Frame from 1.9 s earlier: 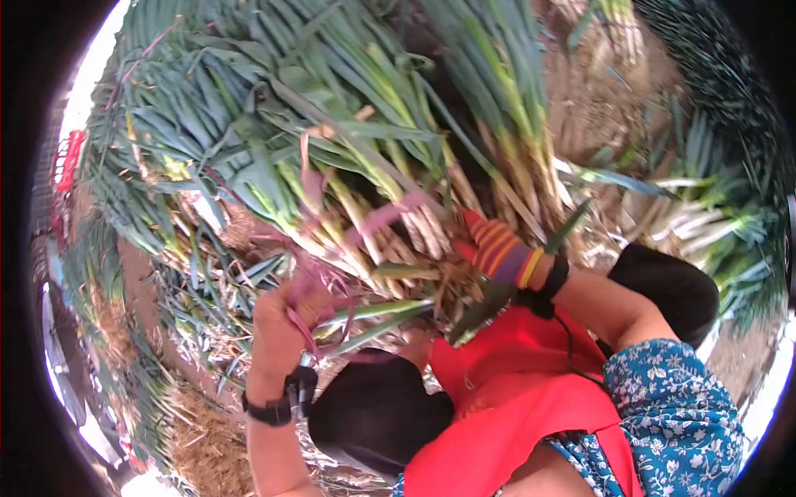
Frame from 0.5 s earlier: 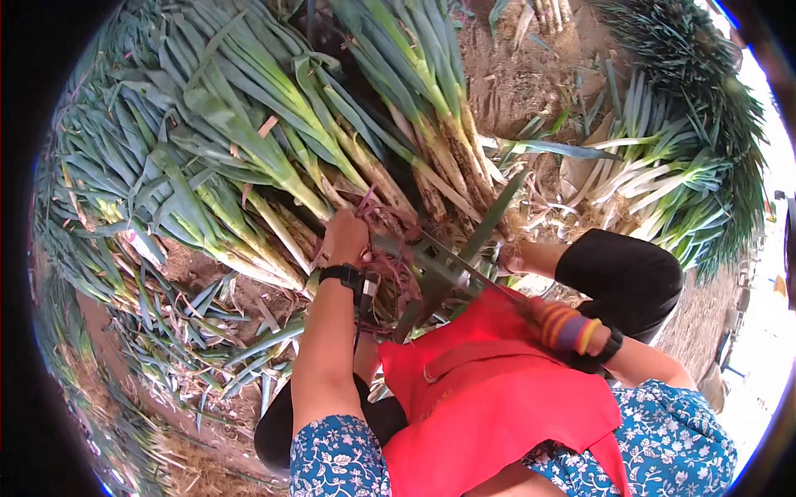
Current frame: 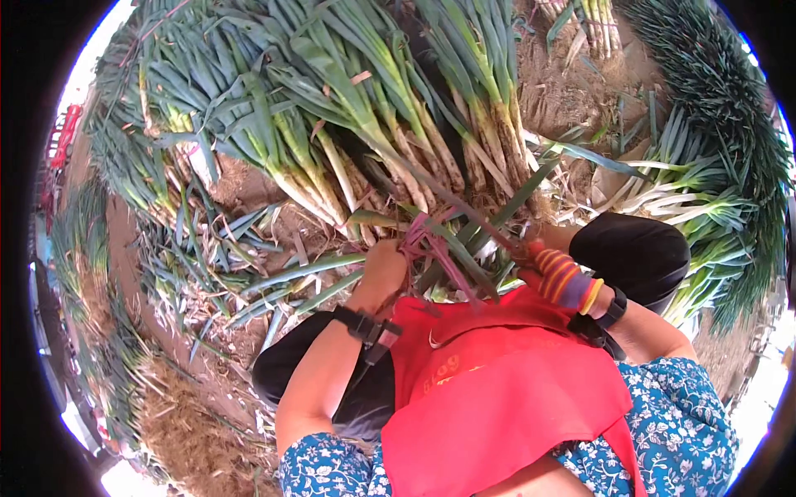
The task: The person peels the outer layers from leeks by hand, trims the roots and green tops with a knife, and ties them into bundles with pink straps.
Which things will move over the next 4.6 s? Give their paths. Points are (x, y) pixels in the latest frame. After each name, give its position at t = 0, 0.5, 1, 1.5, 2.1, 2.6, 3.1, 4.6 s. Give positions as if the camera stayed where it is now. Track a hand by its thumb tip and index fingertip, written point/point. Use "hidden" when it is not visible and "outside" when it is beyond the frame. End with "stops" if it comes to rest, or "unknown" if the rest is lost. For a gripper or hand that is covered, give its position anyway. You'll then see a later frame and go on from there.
bunch of pink straps: (420, 242) (351, 376) (356, 252) (379, 228) (376, 225) (413, 208) (481, 241) (484, 190)
long knife with reddish handle: (465, 209) (430, 241) (450, 244) (443, 243) (473, 188) (488, 192) hidden (527, 138)
left hand: (415, 251)/(414, 248) (324, 367)/(336, 379) (334, 247)/(328, 249) (352, 226)/(348, 219) (352, 236)/(348, 234) (387, 218)/(394, 199) (467, 228)/(474, 209) (466, 190)/(464, 172)
right hand: (527, 274)/(527, 257) (488, 291)/(489, 271) (485, 280)/(480, 275) (469, 264)/(472, 252) (523, 256)/(522, 234) (534, 264)/(539, 236) (560, 255)/(571, 231) (573, 237)/(607, 172)

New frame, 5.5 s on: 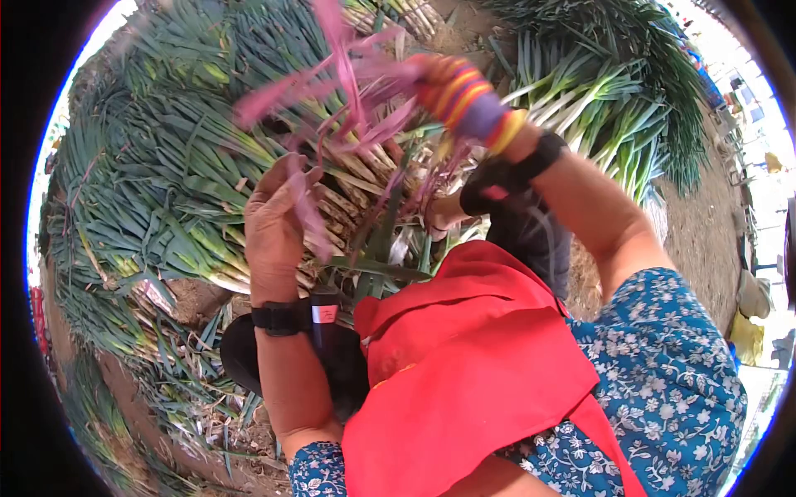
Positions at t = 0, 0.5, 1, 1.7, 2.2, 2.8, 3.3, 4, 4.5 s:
leek: hidden hidden hidden (347, 128) (328, 138) (247, 196) (211, 246) (232, 223) (237, 248)
left hand: (291, 178)/(292, 161) (294, 187)/(298, 185) (258, 247)/(262, 245) (287, 198)/(290, 201) (310, 141)/(313, 146) (231, 175)/(231, 169) (167, 247)/(181, 233) (210, 220)/(220, 203) (207, 227)/(215, 229)
right hand: (413, 90)/(402, 76) (662, 267)/(669, 256) (379, 153)/(367, 143) (386, 172)/(388, 165) (426, 222)/(419, 201) (275, 208)/(274, 183) (419, 236)/(417, 215) (262, 243)/(252, 228) (231, 255)/(220, 233)

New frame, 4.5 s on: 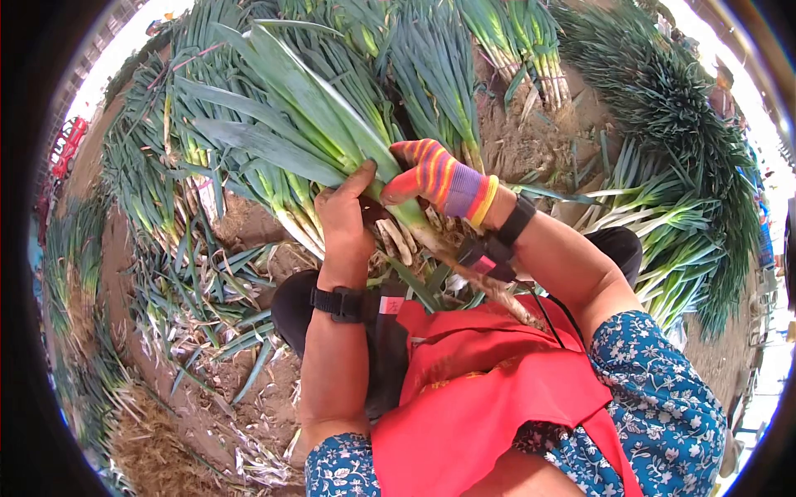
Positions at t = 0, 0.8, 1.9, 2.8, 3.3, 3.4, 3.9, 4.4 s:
leek: (388, 196) (328, 185) (351, 90) (368, 131) (357, 182) (358, 193) (349, 187) (311, 197)
left hand: (371, 162)/(370, 169) (321, 166)/(319, 171) (428, 205)/(420, 196) (418, 216)/(419, 199) (379, 188)/(375, 178) (380, 193)/(373, 186) (373, 179)/(359, 180) (313, 185)/(301, 184)
right hand: (387, 198)/(377, 175) (503, 252)/(503, 224) (459, 215)/(476, 193) (461, 241)/(461, 223) (439, 236)/(435, 236) (460, 262)/(461, 260) (431, 228)/(429, 191) (446, 305)/(446, 290)

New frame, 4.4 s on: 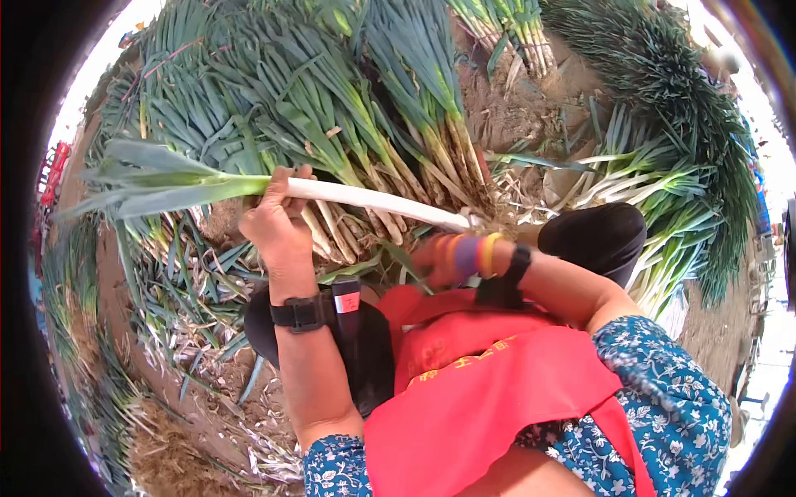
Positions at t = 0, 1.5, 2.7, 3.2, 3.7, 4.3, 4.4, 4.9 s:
leek: (284, 186) (265, 209) (293, 196) (327, 172) (356, 152) (495, 135) (486, 148) (509, 136)
left hand: (283, 173)/(273, 174) (269, 184)/(270, 187) (307, 188)/(301, 188) (316, 166)/(311, 175) (322, 171)/(321, 169) (370, 195)/(365, 173) (377, 197)/(371, 177) (402, 174)/(399, 159)
right hand: (438, 286)/(437, 269) (386, 212)/(384, 179) (492, 257)/(496, 249) (418, 213)/(416, 172) (444, 195)/(440, 183) (497, 246)/(499, 241) (503, 249)/(503, 244) (462, 254)/(464, 232)

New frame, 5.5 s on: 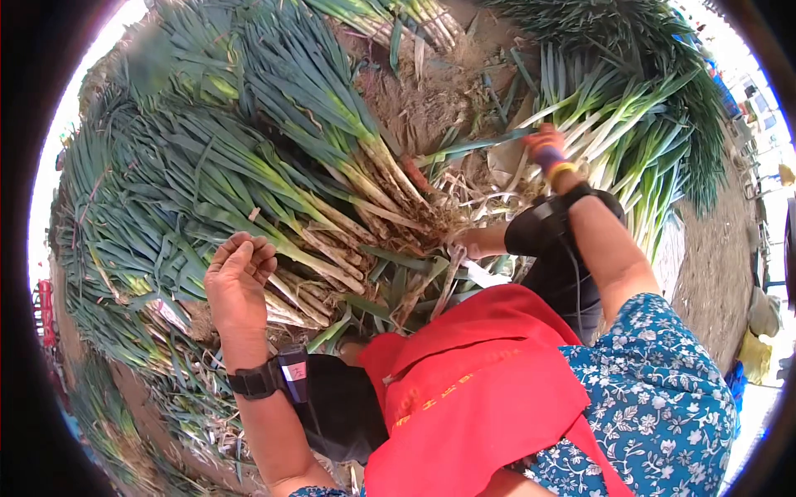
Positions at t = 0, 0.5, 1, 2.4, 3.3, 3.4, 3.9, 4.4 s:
leek: (609, 124) (497, 79) hidden hidden hidden hidden hidden hidden
leek: hidden (357, 142) (270, 223) (207, 304) (217, 321) (189, 320) (225, 339) (234, 331)
left hand: (248, 245)/(249, 237) (267, 244)/(271, 238) (244, 228)/(248, 220) (182, 307)/(180, 294) (252, 340)/(262, 335) (343, 365)/(340, 359) (213, 337)/(222, 328) (217, 327)/(233, 320)
right hand: (516, 143)/(524, 139) (388, 205)/(383, 182) (381, 308)/(372, 288) (343, 340)/(337, 319) (334, 294)/(336, 274) (314, 299)/(311, 282) (367, 317)/(329, 292) (281, 326)/(276, 309)

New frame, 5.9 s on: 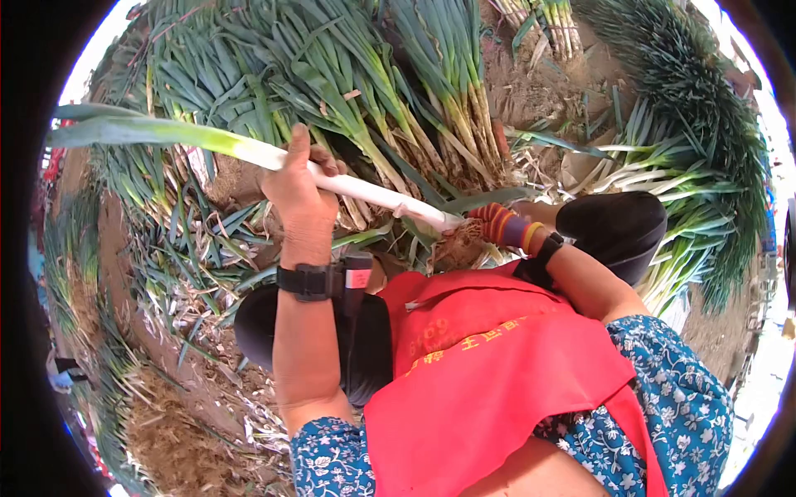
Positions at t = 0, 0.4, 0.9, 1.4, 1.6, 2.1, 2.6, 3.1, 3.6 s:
leek: (276, 158) (203, 161) (256, 154) (245, 157) (239, 156) (305, 128) (330, 106) (350, 96) (367, 93)
left hand: (299, 126)/(301, 144) (215, 121)/(221, 140) (234, 120)/(243, 130) (230, 121)/(240, 131) (220, 121)/(231, 132) (289, 87)/(292, 102) (322, 63)/(323, 83) (353, 57)/(354, 77) (358, 46)/(358, 66)
right hand: (475, 228)/(469, 220) (512, 239)/(513, 238) (421, 187)/(416, 171) (418, 216)/(419, 213) (477, 252)/(466, 246) (502, 148)/(500, 131) (471, 195)/(469, 190) (479, 204)/(475, 205) (469, 239)/(462, 227)

